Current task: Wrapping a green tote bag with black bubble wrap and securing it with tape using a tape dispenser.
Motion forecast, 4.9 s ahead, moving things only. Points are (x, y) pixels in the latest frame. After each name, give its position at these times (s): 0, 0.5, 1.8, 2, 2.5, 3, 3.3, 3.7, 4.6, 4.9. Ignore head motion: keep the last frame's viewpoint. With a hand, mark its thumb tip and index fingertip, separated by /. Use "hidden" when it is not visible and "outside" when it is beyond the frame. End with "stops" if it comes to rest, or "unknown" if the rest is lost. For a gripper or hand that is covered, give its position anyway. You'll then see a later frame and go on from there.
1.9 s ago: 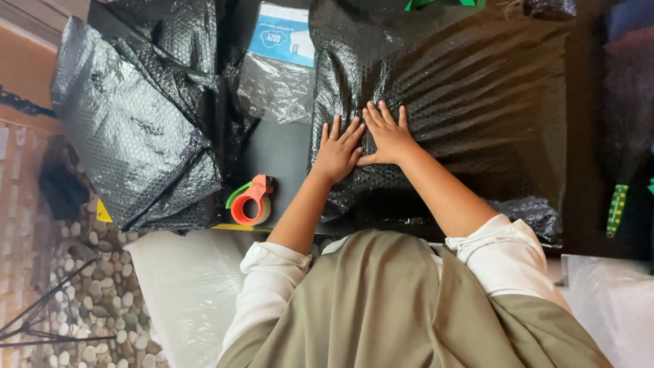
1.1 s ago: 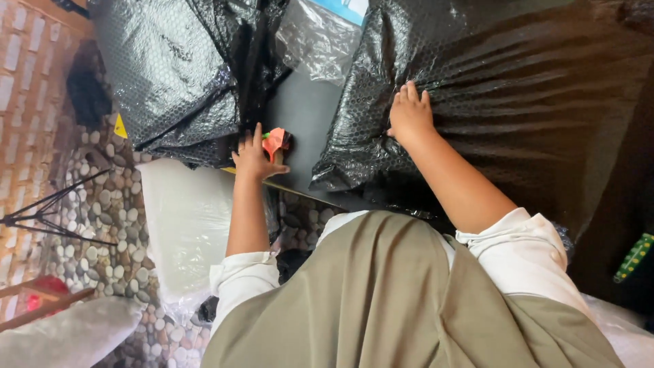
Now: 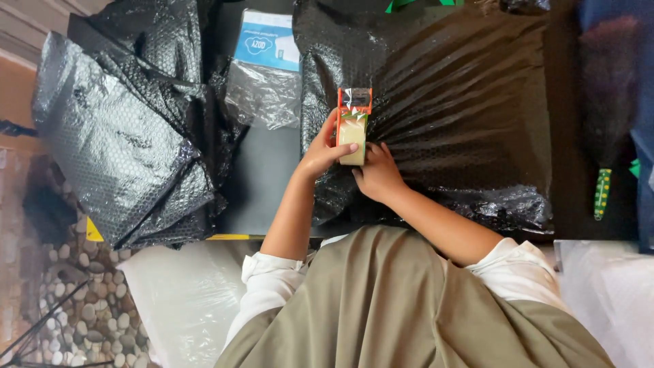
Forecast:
orange tape dispenser with tape roll: (354, 127) (356, 125) (361, 133) (360, 135) (361, 138) (363, 180) (371, 213) (367, 246) (241, 193) (243, 198)
clear tape strip: hidden hidden hidden hidden hidden hidden (418, 156) (409, 169) (409, 154) (400, 131)
left hand: (358, 146)/(337, 108) (363, 148)/(343, 109) (365, 161)/(352, 110) (365, 163)/(347, 123) (358, 166)/(361, 152) (350, 222)/(350, 205) (351, 246)/(353, 226) (338, 270)/(336, 263) (261, 206)/(242, 202) (263, 209)/(246, 205)
right hand: (354, 170)/(358, 158) (366, 167)/(369, 165) (378, 137)/(383, 134) (376, 129)/(381, 126) (374, 133)/(377, 132) (392, 153)/(397, 153) (424, 129)/(443, 127) (420, 131)/(431, 128) (404, 161)/(414, 142) (417, 121)/(416, 112)

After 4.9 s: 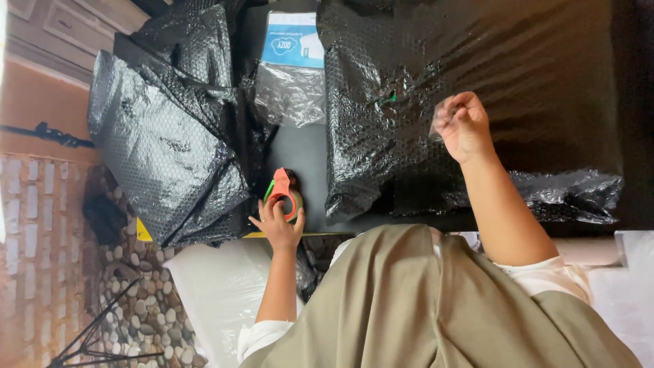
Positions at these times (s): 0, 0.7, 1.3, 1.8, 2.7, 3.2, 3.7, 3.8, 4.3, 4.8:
green tote bag in black bubble wrap: (470, 90) (462, 91) (454, 95) (459, 92) (456, 96) (461, 99) (457, 99) (456, 98) (452, 96) (449, 95)
clear tape strip: (440, 121) (441, 116) (427, 122) (443, 107) (420, 109) (417, 110) (383, 104) (377, 105) (376, 110) (369, 112)
left hand: (301, 207)/(285, 204) (379, 147)/(384, 108) (382, 98)/(385, 98) (383, 107)/(373, 110) (384, 111)/(381, 90) (386, 115)/(381, 91) (376, 96)/(379, 96) (376, 91)/(376, 98) (371, 110)/(377, 95) (365, 118)/(378, 96)
right hand: (460, 109)/(457, 99) (471, 109)/(439, 103) (453, 115)/(426, 110) (438, 96)/(433, 97) (423, 100)/(425, 102) (421, 100)/(423, 101) (387, 104)/(399, 98) (383, 105)/(395, 97) (375, 113)/(389, 102) (374, 120)/(378, 107)

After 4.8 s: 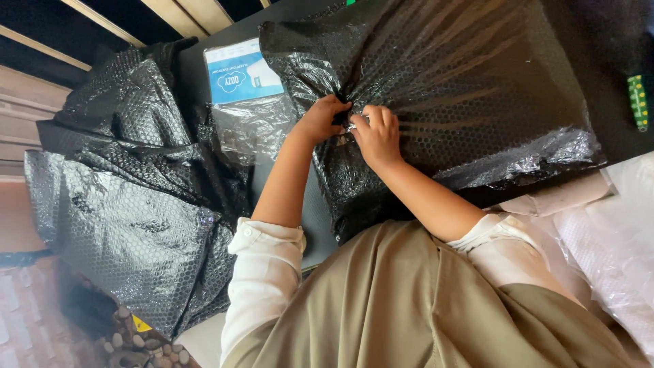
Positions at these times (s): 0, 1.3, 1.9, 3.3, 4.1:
orange tape dispenser with tape roll: (278, 226) (278, 226) (278, 226) (323, 225) (421, 197)
green tote bag in black bubble wrap: (431, 90) (421, 87) (390, 88) (416, 81) (416, 81)
clear tape strip: (348, 126) (362, 119) stops
left hand: (343, 132)/(350, 106) (332, 179)/(310, 163) (361, 196)/(320, 183) (349, 243)/(299, 229) (457, 226)/(402, 211)
right hand: (356, 132)/(356, 118) (487, 122)/(491, 97) (571, 104)/(581, 92) (410, 210)/(402, 184) (453, 174)/(462, 176)

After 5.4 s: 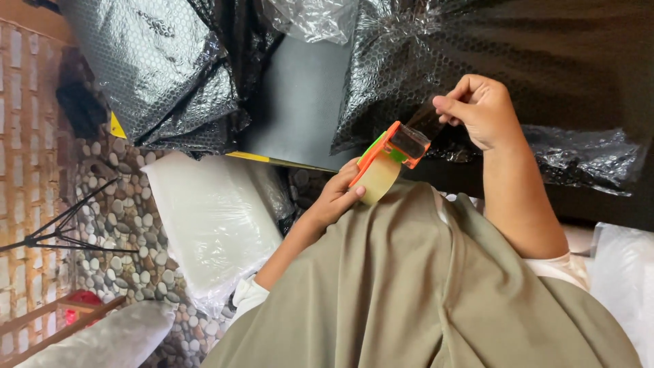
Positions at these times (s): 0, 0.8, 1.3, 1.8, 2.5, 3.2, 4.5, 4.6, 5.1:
orange tape dispenser with tape roll: (386, 164) (301, 176) (246, 207) (230, 225) (240, 217) (268, 209) (288, 218) (292, 218) (301, 217)
clear tape strip: (425, 116) (327, 146) (270, 166) (257, 160) (239, 157) (243, 161) stops
left hand: (366, 187)/(361, 192) (306, 211)/(300, 206) (262, 235)/(252, 230) (243, 245)/(242, 239) (254, 237)/(254, 236) (288, 225)/(284, 225) (309, 228)/(304, 238) (310, 227)/(307, 237) (308, 232)/(306, 245)
right hand: (434, 100)/(449, 102) (308, 135)/(318, 140) (269, 160)/(272, 153) (255, 158)/(256, 149) (234, 155)/(238, 142) (250, 189)/(248, 179) (292, 195)/(283, 190) (296, 197)/(287, 191) (300, 193)/(290, 182)

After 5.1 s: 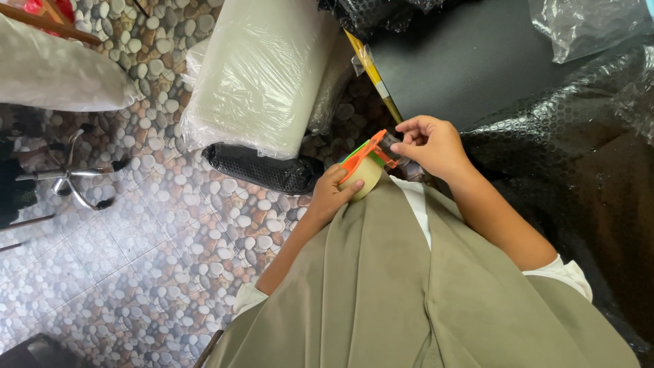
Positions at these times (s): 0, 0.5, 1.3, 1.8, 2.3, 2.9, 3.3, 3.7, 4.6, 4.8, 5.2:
orange tape dispenser with tape roll: (367, 166) (364, 166) (369, 176) (344, 177) (324, 161) (323, 155) (339, 151) (350, 157) (366, 159) (369, 166) (372, 176)
clear tape strip: hidden (399, 162) (412, 145) (384, 158) (364, 84) (370, 82) stops
clear tape strip: hidden hidden hidden hidden hidden hidden hidden hidden (385, 167) (410, 156) (419, 129)
left hand: (361, 183)/(345, 188) (365, 187)/(340, 189) (357, 199)/(349, 196) (337, 206)/(332, 198) (313, 183)/(302, 194) (313, 177)/(304, 189) (340, 176)/(336, 173) (353, 185)/(342, 185) (365, 194)/(343, 190) (368, 197)/(341, 197) (362, 204)/(337, 205)
right hand: (397, 151)/(398, 133) (407, 153)/(408, 147) (417, 125)/(419, 123) (381, 144)/(382, 141) (375, 71)/(374, 70) (382, 61)/(390, 55) (358, 134)/(363, 112) (382, 136)/(384, 133) (397, 163)/(408, 160) (422, 148)/(443, 152) (428, 108)/(447, 113)

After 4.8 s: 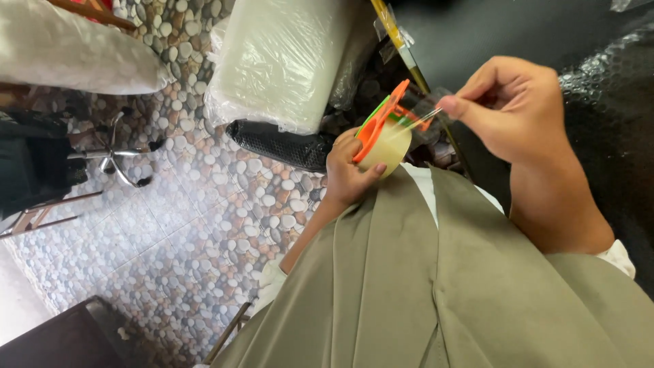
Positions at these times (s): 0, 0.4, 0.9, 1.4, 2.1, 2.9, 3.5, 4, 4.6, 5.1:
orange tape dispenser with tape roll: (385, 131) (388, 139) (364, 136) (355, 126) (352, 126) (358, 134) (375, 145) (384, 144) (388, 145) (396, 147)
clear tape strip: (429, 114) (443, 91) (407, 114) (395, 74) (404, 66) stops
clear tape strip: hidden hidden hidden hidden hidden hidden (392, 141) (430, 114) (441, 105) (452, 105)
left hand: (384, 162)/(356, 165) (376, 167)/(351, 172) (356, 171)/(347, 173) (336, 157)/(338, 161) (335, 150)/(341, 150) (362, 155)/(355, 149) (377, 166)/(356, 170) (379, 168)/(360, 171) (388, 181)/(377, 168) (390, 180)/(368, 173)
right hand: (442, 103)/(465, 107) (452, 66)/(473, 69) (413, 110)/(419, 110) (401, 70)/(410, 68) (379, 102)/(391, 63) (386, 116)/(392, 118) (400, 139)/(412, 138) (445, 103)/(459, 104) (459, 86)/(472, 89) (466, 81)/(487, 85)

